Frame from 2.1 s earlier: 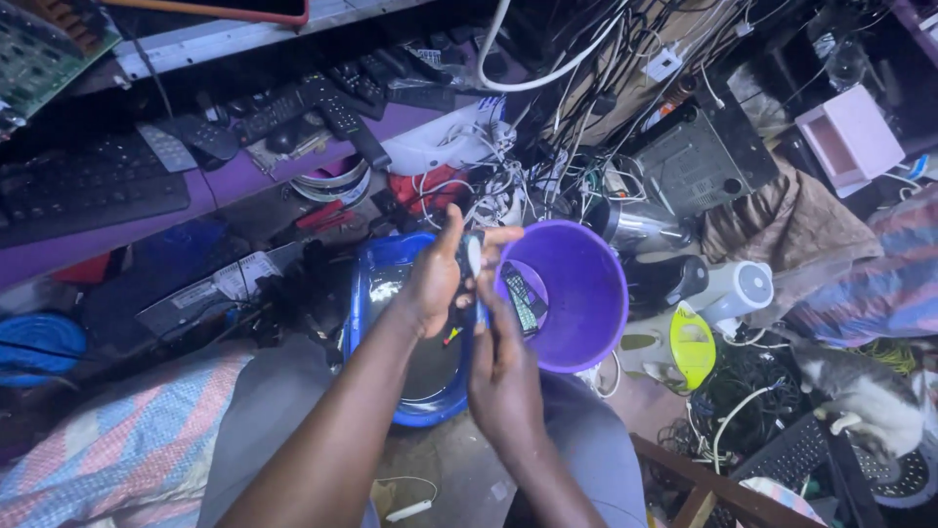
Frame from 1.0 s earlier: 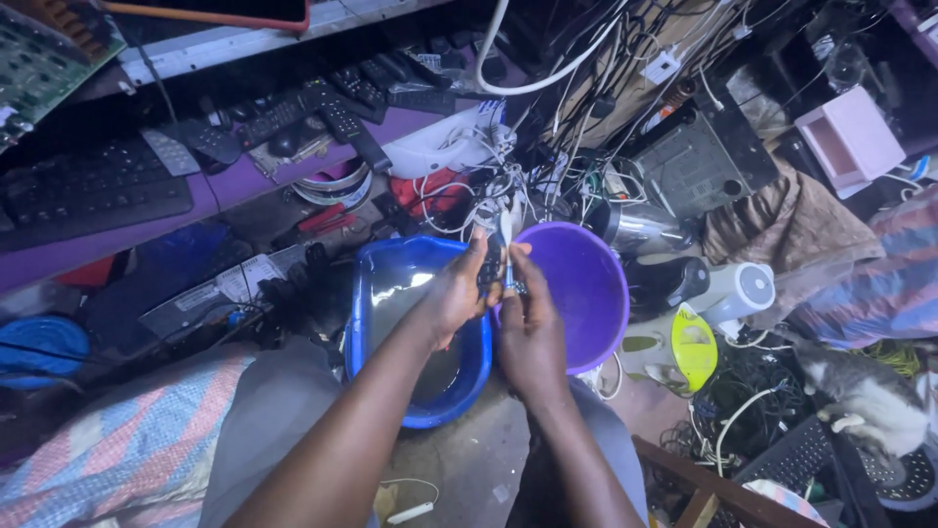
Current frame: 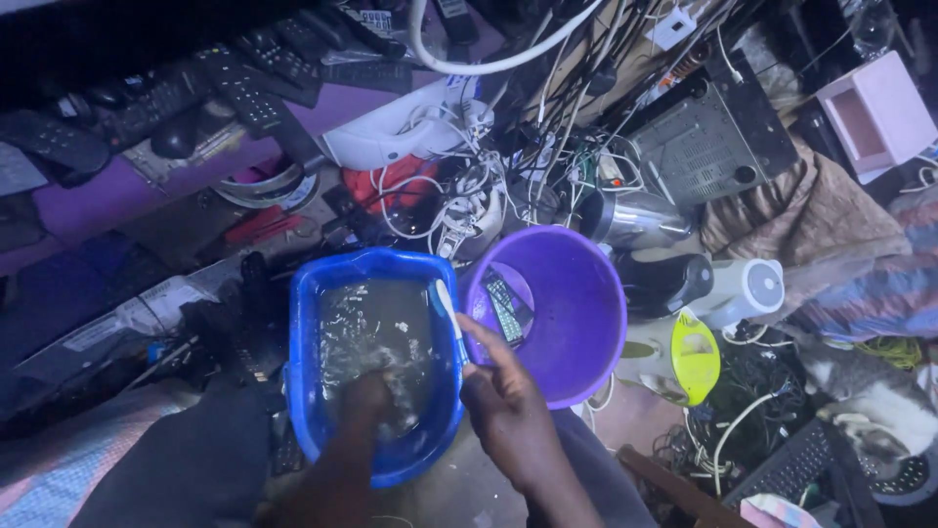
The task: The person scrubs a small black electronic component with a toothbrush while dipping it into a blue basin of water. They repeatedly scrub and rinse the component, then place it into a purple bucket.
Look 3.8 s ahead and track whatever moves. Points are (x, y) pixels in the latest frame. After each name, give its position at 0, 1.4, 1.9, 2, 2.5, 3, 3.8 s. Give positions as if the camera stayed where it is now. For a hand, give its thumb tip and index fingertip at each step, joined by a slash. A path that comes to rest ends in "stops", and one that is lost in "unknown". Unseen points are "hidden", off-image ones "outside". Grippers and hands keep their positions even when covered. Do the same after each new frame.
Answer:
white and blue toothbrush: (460, 339) (518, 305) (520, 301) (520, 303) (524, 299) (497, 303) (510, 302)
black rubber remote keypad with colored buttons: hidden (467, 363) (467, 360) (466, 361) (462, 347) (449, 343) (462, 346)
left hand: (387, 384)/(387, 374) (451, 340)/(458, 341) (462, 338)/(477, 339) (462, 337)/(475, 338) (457, 350)/(452, 339) (441, 312)/(432, 296) (465, 355)/(445, 326)
right hand: (464, 369)/(456, 314) (492, 342)/(494, 352) (495, 341)/(501, 358) (495, 342)/(501, 359) (497, 318)/(503, 344) (470, 339)/(480, 357) (480, 321)/(492, 347)

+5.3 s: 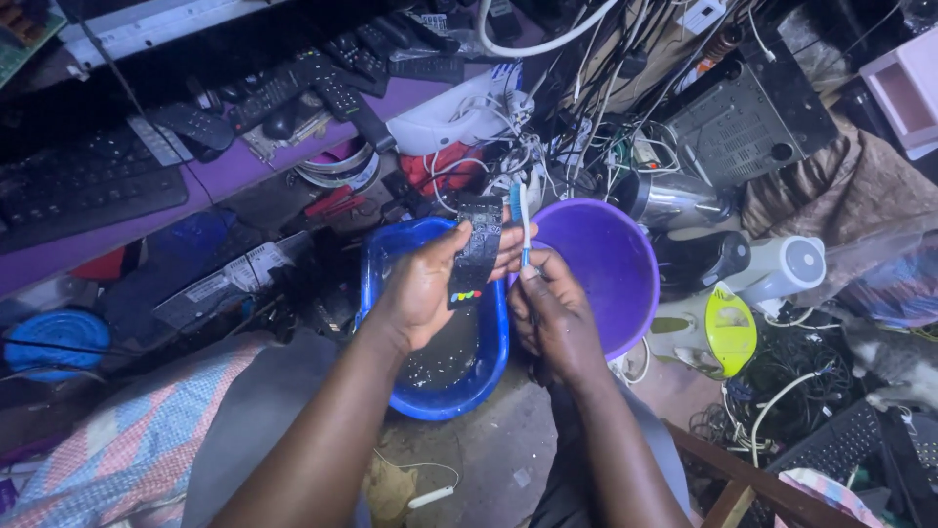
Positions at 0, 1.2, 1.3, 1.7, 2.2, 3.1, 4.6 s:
white and blue toothbrush: (526, 251) (590, 249) (571, 251) (579, 242) (552, 252) (496, 249) (459, 302)
black rubber remote keypad with colored buttons: (475, 252) (507, 244) (510, 244) (551, 223) (538, 230) (514, 242) hidden
left hand: (478, 224)/(524, 220) (509, 251)/(505, 256) (539, 248)/(524, 250) (582, 217)/(553, 217) (554, 219)/(558, 247) (505, 219)/(519, 258) (469, 296)/(464, 323)
right hand: (525, 268)/(511, 266) (585, 259)/(580, 255) (575, 264)/(567, 256) (574, 252)/(569, 242) (561, 258)/(562, 252) (517, 299)/(525, 301) (534, 328)/(532, 325)

